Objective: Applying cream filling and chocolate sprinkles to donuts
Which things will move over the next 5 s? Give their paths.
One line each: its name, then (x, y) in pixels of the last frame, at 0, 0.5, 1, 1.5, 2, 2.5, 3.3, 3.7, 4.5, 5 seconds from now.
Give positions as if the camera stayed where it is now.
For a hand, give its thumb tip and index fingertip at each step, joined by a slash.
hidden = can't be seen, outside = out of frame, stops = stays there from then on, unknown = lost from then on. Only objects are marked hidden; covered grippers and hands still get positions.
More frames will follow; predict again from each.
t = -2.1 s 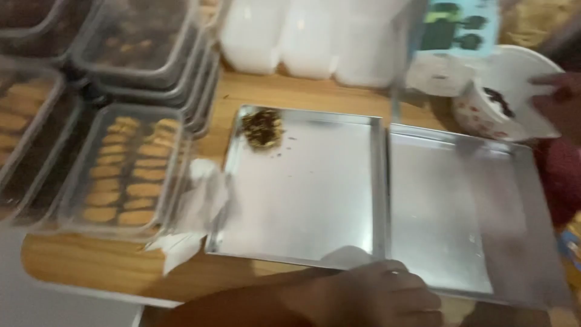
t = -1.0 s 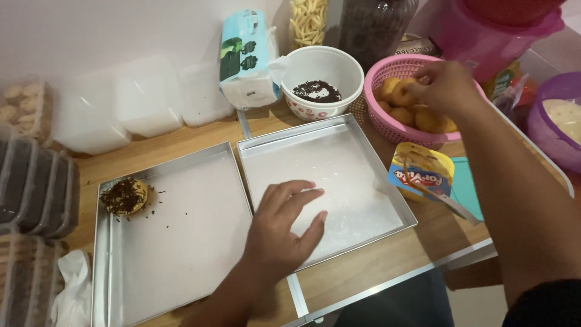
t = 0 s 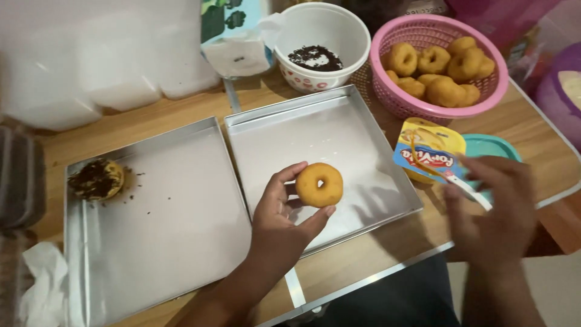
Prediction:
white plastic spoon: (461, 185) (461, 185) (461, 185) (461, 185) (471, 156) (451, 155) (448, 165) (455, 156) (456, 165) (462, 176)
right hand: (441, 185)/(454, 160) (477, 213)/(482, 180) (498, 164)/(492, 153) (465, 204)/(460, 175) (492, 163)/(492, 152) (465, 171)/(456, 155) (470, 174)/(457, 168) (478, 166)/(469, 158) (483, 177)/(475, 172) (489, 184)/(478, 179)

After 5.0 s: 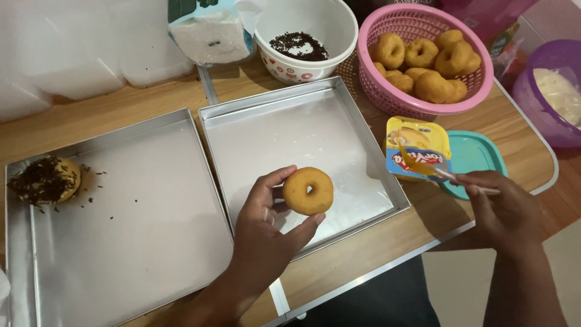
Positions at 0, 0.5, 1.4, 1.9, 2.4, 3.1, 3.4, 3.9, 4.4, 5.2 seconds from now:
plain golden ring donut: (308, 191) (306, 189) (249, 155) (265, 165) (250, 152) (265, 157) (264, 158) (251, 153) (250, 150) (217, 146)
white plastic spoon: (450, 176) (468, 169) (312, 141) (325, 149) (340, 112) (384, 110) (371, 128) (352, 147) (350, 106) (353, 101)
left hand: (322, 218)/(298, 171) (320, 217)/(294, 169) (263, 181)/(234, 129) (274, 196)/(255, 136) (269, 183)/(235, 124) (278, 185)/(247, 130) (280, 188)/(246, 138) (271, 178)/(234, 137) (266, 175)/(228, 128) (180, 151)/(248, 139)
right hand: (473, 182)/(462, 178) (504, 174)/(499, 170) (338, 151)/(338, 147) (329, 161)/(322, 151) (348, 129)/(345, 118) (418, 93)/(407, 90) (416, 126)/(391, 121) (392, 152)/(370, 143) (380, 83)/(365, 93) (385, 79)/(369, 85)

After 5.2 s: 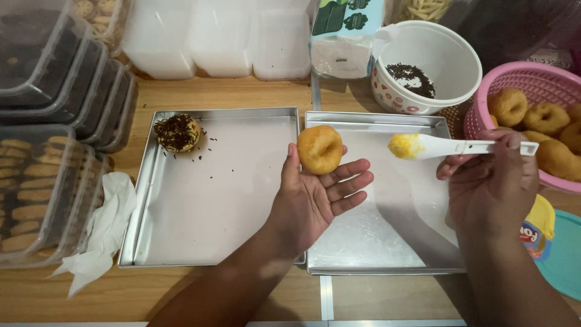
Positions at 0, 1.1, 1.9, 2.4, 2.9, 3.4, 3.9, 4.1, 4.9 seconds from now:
plain golden ring donut: (320, 150) (351, 170) (347, 164) (355, 175) (358, 176) (357, 177) (359, 176) (359, 179) (365, 179)
white plastic spoon: (463, 147) (458, 144) (455, 142) (458, 147) (445, 159) (426, 175) (446, 170) (457, 169) (454, 154)
left hand: (290, 145)/(347, 151) (365, 196)/(344, 148) (324, 159)/(365, 161) (367, 200)/(348, 155) (371, 206)/(349, 151) (370, 208)/(351, 155) (369, 207)/(351, 151) (371, 209)/(352, 152) (378, 209)/(355, 155)
right hand: (511, 137)/(488, 138) (507, 144)/(498, 140) (519, 135)/(499, 134) (529, 146)/(503, 140) (495, 164)/(476, 159) (465, 183)/(452, 176) (486, 185)/(474, 177) (502, 179)/(491, 171) (493, 160)/(484, 154)

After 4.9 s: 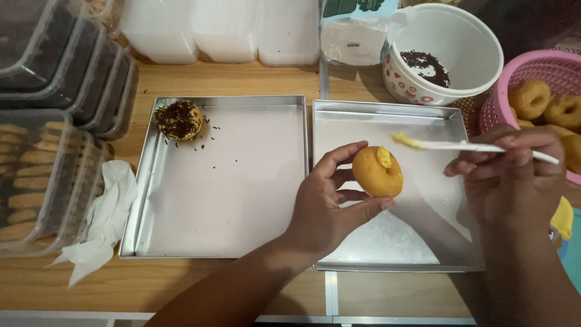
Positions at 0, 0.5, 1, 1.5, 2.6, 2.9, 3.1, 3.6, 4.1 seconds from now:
plain golden ring donut: (378, 172) (378, 171) (377, 170) (375, 169) (371, 166) (362, 159) (368, 163) (368, 156) (378, 164)
white plastic spoon: (474, 147) (457, 170) (471, 158) (459, 167) (471, 170) (462, 180) (459, 173) (480, 170) (485, 167)
left hand: (391, 205)/(367, 146) (391, 203)/(371, 148) (390, 202)/(368, 143) (388, 199)/(366, 140) (378, 192)/(363, 144) (365, 179)/(357, 145) (365, 179)/(364, 148) (348, 168)/(370, 148) (360, 180)/(379, 149)
right hand: (519, 154)/(508, 148) (508, 187)/(479, 172) (535, 168)/(497, 161) (518, 182)/(486, 170) (528, 176)/(501, 174) (513, 180)/(492, 181) (514, 177)/(495, 176) (539, 175)/(514, 174) (533, 160)/(518, 169)

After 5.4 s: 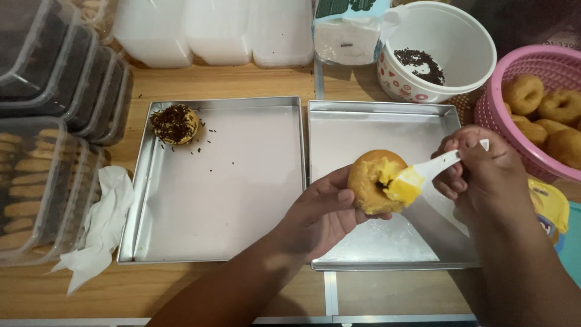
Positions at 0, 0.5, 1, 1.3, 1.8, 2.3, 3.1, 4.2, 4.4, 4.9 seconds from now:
plain golden ring donut: (379, 183) (367, 174) (371, 169) (364, 167) (352, 162) (362, 167) (381, 173) (369, 169) (373, 171) (385, 187)
white plastic spoon: (436, 165) (443, 158) (459, 158) (431, 171) (443, 184) (447, 175) (473, 146) (485, 143) (478, 147) (455, 162)
left hand: (352, 196)/(383, 166) (340, 184)/(374, 163) (370, 193)/(352, 152) (365, 186)/(347, 152) (350, 177)/(336, 150) (366, 189)/(343, 154) (351, 173)/(380, 165) (333, 160)/(378, 161) (337, 160)/(381, 162) (350, 169)/(398, 177)
right hand: (457, 139)/(453, 151) (467, 132)/(457, 145) (506, 168)/(486, 152) (470, 189)/(455, 183) (486, 199)/(463, 194) (489, 197)/(466, 183) (514, 132)/(501, 137) (539, 133)/(521, 142) (534, 146)/(513, 147) (504, 154)/(489, 157)

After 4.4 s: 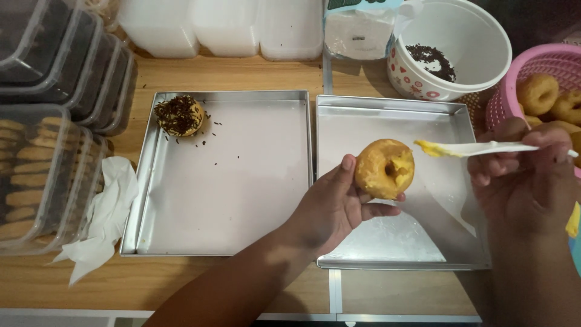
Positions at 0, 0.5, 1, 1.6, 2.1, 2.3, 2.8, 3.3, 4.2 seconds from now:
plain golden ring donut: (384, 169) (396, 186) (378, 178) (394, 188) (372, 164) (365, 152) (359, 139) (357, 140) (361, 155)
white plastic spoon: (495, 147) (471, 162) (485, 172) (488, 163) (486, 170) (474, 169) (457, 178) (449, 182) (438, 183)
left hand: (348, 157)/(392, 160) (361, 167)/(409, 176) (345, 157)/(403, 166) (362, 165)/(405, 178) (338, 149)/(386, 149) (328, 147)/(376, 144) (328, 145)/(361, 132) (335, 151)/(350, 126) (369, 174)/(339, 149)
right hand: (555, 147)/(532, 148) (525, 155)/(508, 158) (546, 158)/(530, 164) (549, 153)/(524, 161) (549, 176)/(529, 178) (535, 173)/(513, 178) (508, 197)/(486, 186) (497, 209)/(480, 193) (485, 214)/(470, 198)

